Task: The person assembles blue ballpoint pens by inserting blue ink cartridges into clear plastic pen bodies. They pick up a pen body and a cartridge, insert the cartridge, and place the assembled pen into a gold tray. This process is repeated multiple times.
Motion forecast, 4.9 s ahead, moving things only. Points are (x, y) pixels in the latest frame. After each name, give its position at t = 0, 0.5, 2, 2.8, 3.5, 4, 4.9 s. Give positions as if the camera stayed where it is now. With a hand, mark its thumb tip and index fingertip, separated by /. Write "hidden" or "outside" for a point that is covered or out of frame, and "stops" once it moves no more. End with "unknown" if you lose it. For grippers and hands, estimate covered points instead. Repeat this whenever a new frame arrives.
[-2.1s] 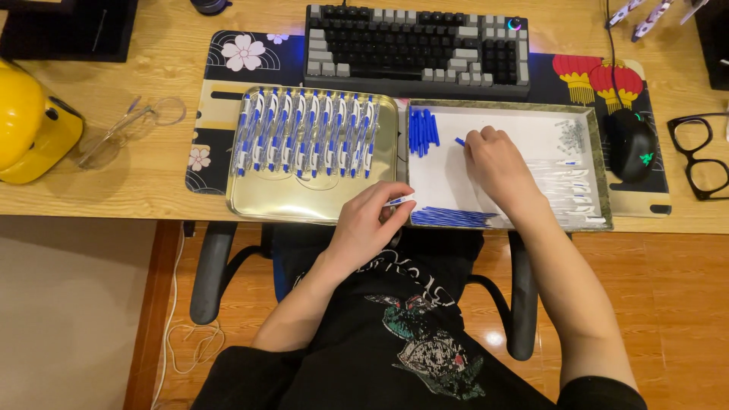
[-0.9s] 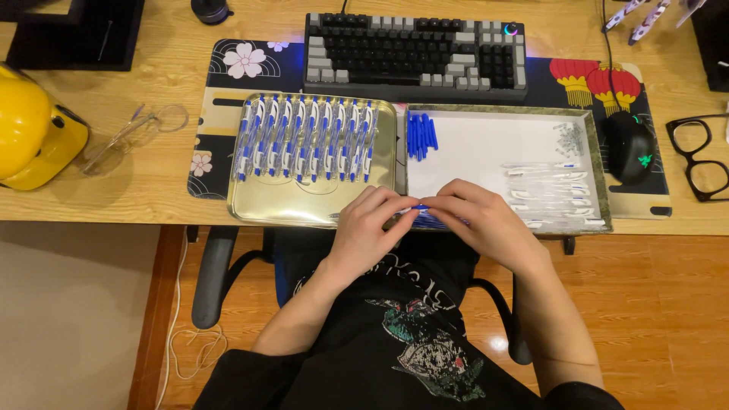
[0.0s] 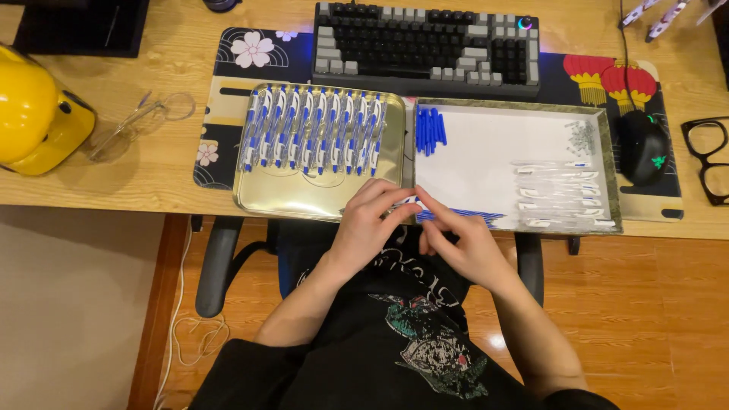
clear pen body with white clip: (400, 204) (349, 161) (386, 122) (388, 117) hidden hidden hidden
clear pen body with white clip: (551, 170) (551, 170) (543, 168) (533, 134) (433, 160) (422, 164) (403, 193)
left hand: (416, 205)/(416, 193) (354, 170)/(354, 156) (380, 147)/(385, 140) (370, 133)/(385, 121) (410, 189)/(418, 164) (404, 188)/(413, 167) (387, 185)/(393, 184)
right hand: (425, 229)/(413, 193) (479, 208)/(472, 167) (537, 165)/(536, 157) (535, 145)/(532, 124) (546, 140)/(552, 126) (563, 143)/(570, 147) (581, 136)/(568, 131)

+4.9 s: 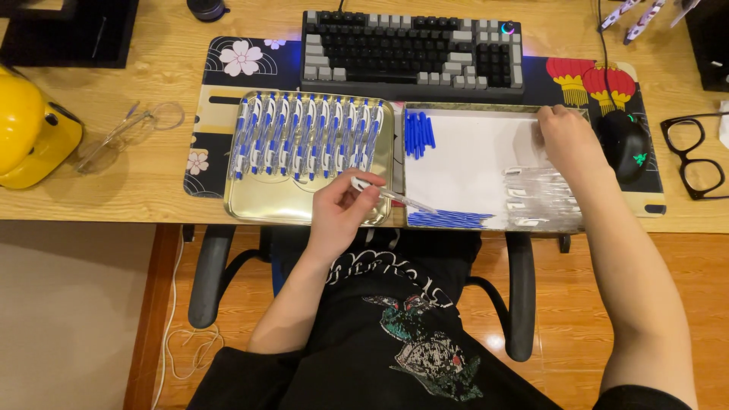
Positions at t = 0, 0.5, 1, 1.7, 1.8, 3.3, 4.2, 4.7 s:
clear pen body with white clip: (391, 195) (403, 205) (410, 212) (410, 212) (410, 212) (400, 210) (398, 202) (400, 213)
thin blue ink cartridge: hidden hidden hidden hidden hidden (446, 211) (442, 195) (459, 186)
small metal spring: hidden (489, 157) (434, 208) (431, 208) (428, 207) hidden hidden hidden
left hand: (376, 188)/(382, 187) (411, 208)/(423, 193) (420, 216)/(430, 204) (422, 214)/(429, 200) (421, 214)/(429, 199) (414, 214)/(417, 203) (419, 215)/(418, 192) (418, 215)/(421, 207)
right hand: (564, 136)/(551, 131) (494, 158)/(501, 151) (437, 213)/(439, 208) (438, 213)/(436, 208) (434, 216)/(434, 210) (440, 213)/(442, 210) (438, 202)/(431, 194) (468, 183)/(500, 149)

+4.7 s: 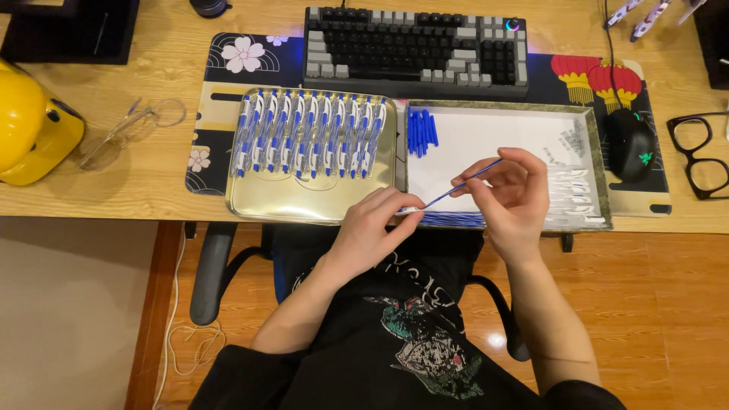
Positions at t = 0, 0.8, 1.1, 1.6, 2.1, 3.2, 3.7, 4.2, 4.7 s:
clear pen body with white clip: (402, 212) (393, 201) (392, 201) (395, 201) (393, 205) (393, 215) (398, 207) (277, 102) (266, 101)
short blue pen plunger: hidden hidden (434, 132) (447, 164) (422, 195) (429, 207) (412, 204) hidden hidden
left hand: (421, 214)/(423, 206) (409, 203)/(409, 193) (410, 204)/(409, 194) (409, 205)/(411, 196) (409, 206)/(414, 198) (415, 213)/(420, 202) (413, 211)/(416, 194) (288, 101)/(286, 89) (260, 108)/(269, 93)
right hand: (471, 182)/(504, 147) (446, 160)/(434, 132) (451, 166)/(440, 139) (455, 171)/(455, 164) (425, 197)/(425, 185) (434, 212)/(445, 202) (432, 218)/(419, 199) (503, 185)/(493, 175) (502, 186)/(493, 171)

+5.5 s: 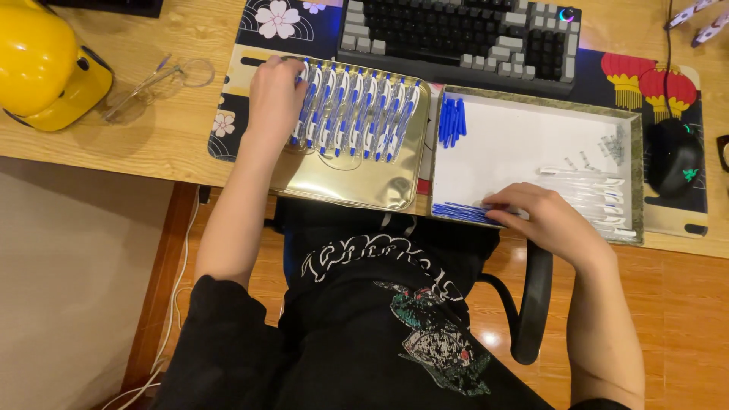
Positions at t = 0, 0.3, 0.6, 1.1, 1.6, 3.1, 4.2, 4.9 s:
clear pen body with white clip: (296, 82) (292, 82) (280, 80) (279, 81) (277, 80) hidden hidden hidden
clear pen body with white clip: hidden hidden hidden (560, 184) (558, 187) (432, 181) (444, 197) (436, 189)
left hand: (300, 83)/(302, 65) (299, 82)/(297, 63) (287, 80)/(285, 67) (288, 79)/(284, 71) (282, 72)/(277, 64) (434, 189)/(446, 173) (442, 203)/(453, 189) (441, 198)/(449, 180)
right hand: (491, 218)/(482, 205) (527, 205)/(525, 187) (527, 203)/(524, 193) (547, 193)/(548, 182) (553, 191)/(562, 186) (596, 141)/(600, 142) (471, 204)/(464, 195) (470, 210)/(473, 202)

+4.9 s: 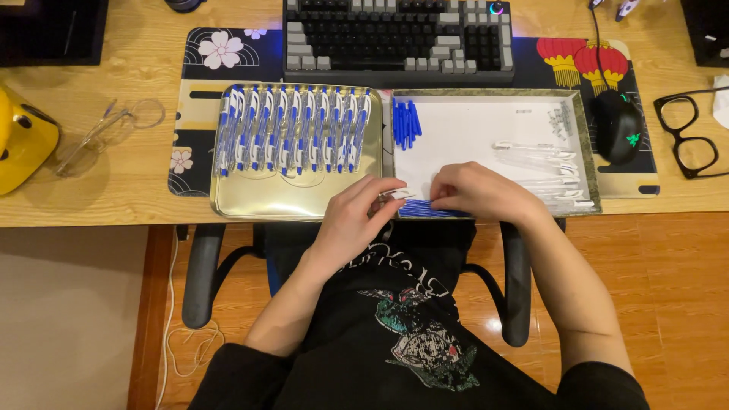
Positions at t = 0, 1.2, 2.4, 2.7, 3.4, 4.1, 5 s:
clear pen body with white clip: (393, 196) (389, 198) (383, 198) (375, 198) (372, 191) (378, 195) (376, 199)
short blue pen plunger: hidden hidden hidden hidden (410, 112) (445, 155) (405, 187)
thin blue ink cartridge: (433, 203) (437, 193) (444, 169) (440, 174) hidden hidden hidden
left hand: (401, 204)/(404, 185) (396, 206)/(397, 196) (397, 200)/(404, 191) (394, 196)/(394, 188) (389, 191)/(387, 182) (395, 196)/(394, 187) (394, 198)/(396, 190)
right hand: (433, 209)/(435, 202) (437, 199)/(433, 192) (440, 178)/(437, 169) (436, 182)/(433, 175) (414, 152)/(409, 116) (459, 155)/(457, 154) (411, 190)/(411, 177)

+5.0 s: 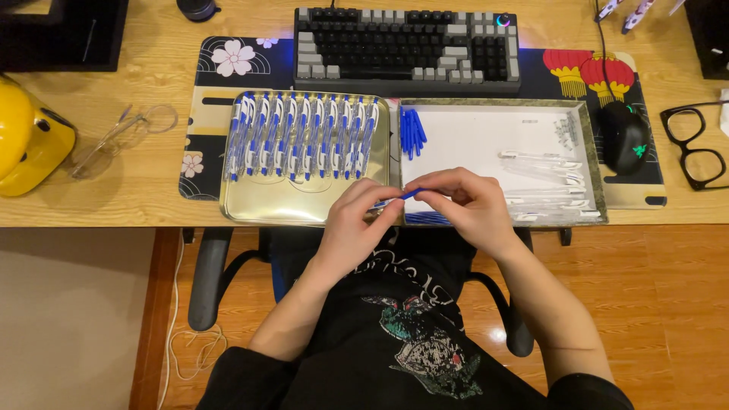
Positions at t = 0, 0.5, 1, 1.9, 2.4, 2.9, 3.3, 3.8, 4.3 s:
clear pen body with white clip: (383, 205) (383, 208) (386, 206) (228, 128) (232, 143) (234, 145) (235, 140) (239, 139) (242, 138)
clear pen body with white clip: (532, 156) (532, 156) (532, 156) (532, 156) (532, 156) (525, 156) (519, 155) (527, 165) (538, 171)
left hand: (401, 204)/(403, 196) (402, 206)/(405, 198) (404, 206)/(400, 188) (227, 139)/(221, 124) (242, 152)/(235, 140) (260, 153)/(250, 151) (258, 150)/(246, 141) (269, 152)/(261, 139) (272, 154)/(266, 141)
right hand: (418, 197)/(418, 184) (411, 202)/(414, 197) (419, 215)/(401, 191) (437, 207)/(426, 188) (443, 205)/(431, 187) (483, 172)/(480, 150) (510, 164)/(510, 150) (513, 172)/(513, 166) (523, 174)/(519, 175)

